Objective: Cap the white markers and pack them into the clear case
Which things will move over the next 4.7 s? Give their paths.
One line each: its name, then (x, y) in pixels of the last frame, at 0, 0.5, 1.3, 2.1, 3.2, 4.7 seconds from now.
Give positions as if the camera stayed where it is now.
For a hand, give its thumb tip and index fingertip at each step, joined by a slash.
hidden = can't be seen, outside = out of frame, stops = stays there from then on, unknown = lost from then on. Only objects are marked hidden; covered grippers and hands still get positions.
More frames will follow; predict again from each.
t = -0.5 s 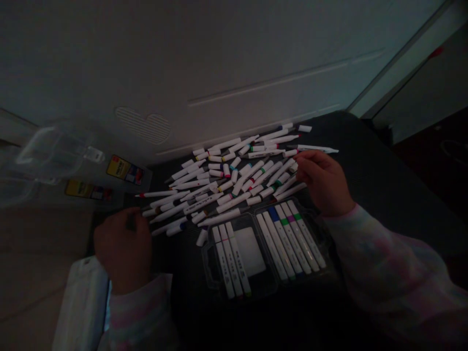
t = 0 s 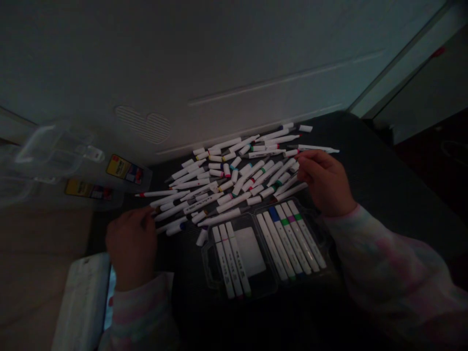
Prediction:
left hand: (150, 213)/(153, 209) (153, 214)/(156, 210) (150, 215)/(155, 212) (151, 215)/(150, 213) (149, 217)/(153, 212) (145, 213)/(145, 200)

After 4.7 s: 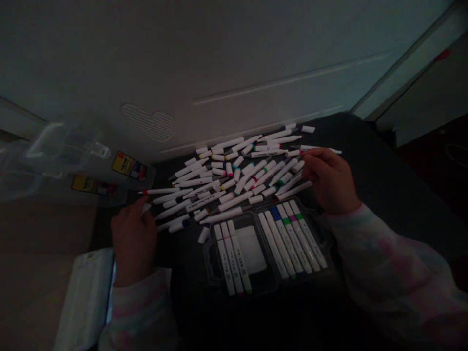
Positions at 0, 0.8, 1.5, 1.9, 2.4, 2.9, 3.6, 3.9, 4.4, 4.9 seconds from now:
white marker with brown tip: (294, 191) (294, 191) (294, 191) (294, 191) (292, 193) (289, 189) (294, 175) (310, 162) (318, 157) (294, 180)
white marker cap: (146, 208) (146, 209) (196, 212) (201, 214) hidden hidden hidden hidden hidden hidden
left hand: (148, 210)/(148, 197) (151, 210)/(154, 200) (196, 220)/(193, 202) (196, 221)/(204, 215) (191, 216)/(197, 207) (188, 216)/(195, 206) (185, 213)/(188, 203) (187, 213)/(190, 202) (186, 212)/(188, 202) (184, 213)/(186, 203)
right hand: (303, 159)/(306, 159) (303, 159)/(305, 159) (301, 160)/(303, 159) (301, 161)/(302, 160) (300, 191)/(293, 190) (296, 190)/(287, 188) (297, 183)/(286, 177) (309, 170)/(298, 164) (318, 166)/(310, 161) (298, 180)/(288, 186)

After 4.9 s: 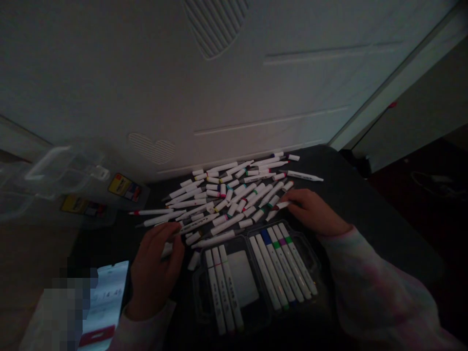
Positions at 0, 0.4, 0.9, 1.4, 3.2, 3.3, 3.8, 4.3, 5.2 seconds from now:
left hand: (178, 236)/(180, 226) (178, 236)/(179, 226) (179, 235)/(180, 226) (179, 235)/(180, 226) (173, 233)/(165, 218) (173, 233)/(164, 220) (167, 230)/(156, 220) (156, 226)/(147, 218) (144, 235)/(146, 228)
right hand: (288, 204)/(279, 209) (287, 207)/(279, 212) (287, 208)/(278, 212) (286, 209)/(275, 212) (289, 212)/(276, 211) (289, 212)/(276, 211) (283, 211)/(272, 209) (282, 199)/(282, 215) (279, 202)/(278, 198)

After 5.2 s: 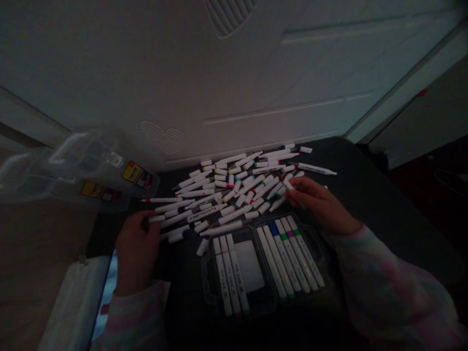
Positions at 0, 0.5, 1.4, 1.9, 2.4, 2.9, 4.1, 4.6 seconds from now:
white marker with brown tip: (292, 190) (293, 188) (291, 191) (292, 198) (290, 194) (295, 187) (301, 183) (300, 183)
left hand: (155, 221)/(156, 214) (158, 221)/(161, 214) (164, 215)/(163, 212) (165, 215)/(163, 212) (165, 215)/(163, 211) (161, 207)/(158, 201) (205, 219)/(203, 224) (207, 196)/(211, 197)

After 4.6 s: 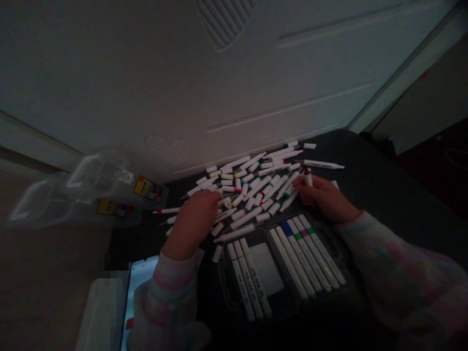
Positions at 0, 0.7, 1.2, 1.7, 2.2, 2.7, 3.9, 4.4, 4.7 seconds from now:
left hand: (217, 202)/(221, 202) (226, 209)/(230, 204) (227, 203)/(231, 201) (208, 199)/(216, 193) (209, 197)/(216, 191) (189, 199)/(196, 197) (222, 208)/(222, 208) (231, 220)/(234, 215) (227, 207)/(231, 196)
right hand: (295, 189)/(295, 187) (295, 190)/(296, 187) (295, 189)/(295, 187) (295, 188)/(295, 187) (294, 189)/(295, 188) (294, 189)/(294, 187) (294, 189)/(295, 188) (294, 189)/(295, 188) (302, 178)/(293, 182)

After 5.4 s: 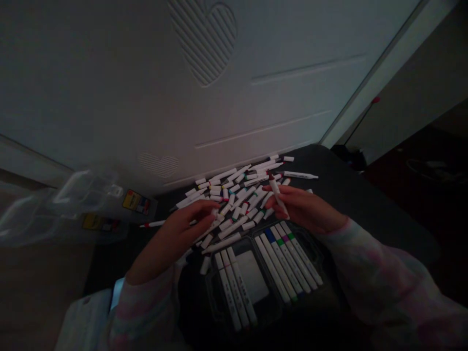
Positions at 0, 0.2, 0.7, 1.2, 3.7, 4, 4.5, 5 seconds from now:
white marker with brown tip: (278, 196) (275, 189) (296, 179) (254, 195) (244, 216) (252, 206) (252, 202) (251, 197)
white marker cap: (214, 214) (205, 209) (175, 194) (141, 188) hidden (177, 182) (188, 183) (193, 181)
left hand: (215, 216)/(219, 209) (205, 214)/(209, 203) (170, 188)/(174, 177) (139, 186)/(133, 177) unknown
right hand: (277, 196)/(266, 191) (278, 197)/(262, 193) (310, 188)/(263, 160) (282, 209)/(240, 189) (256, 221)/(235, 206) (259, 213)/(240, 206) (260, 209)/(243, 201) (258, 204)/(243, 194)

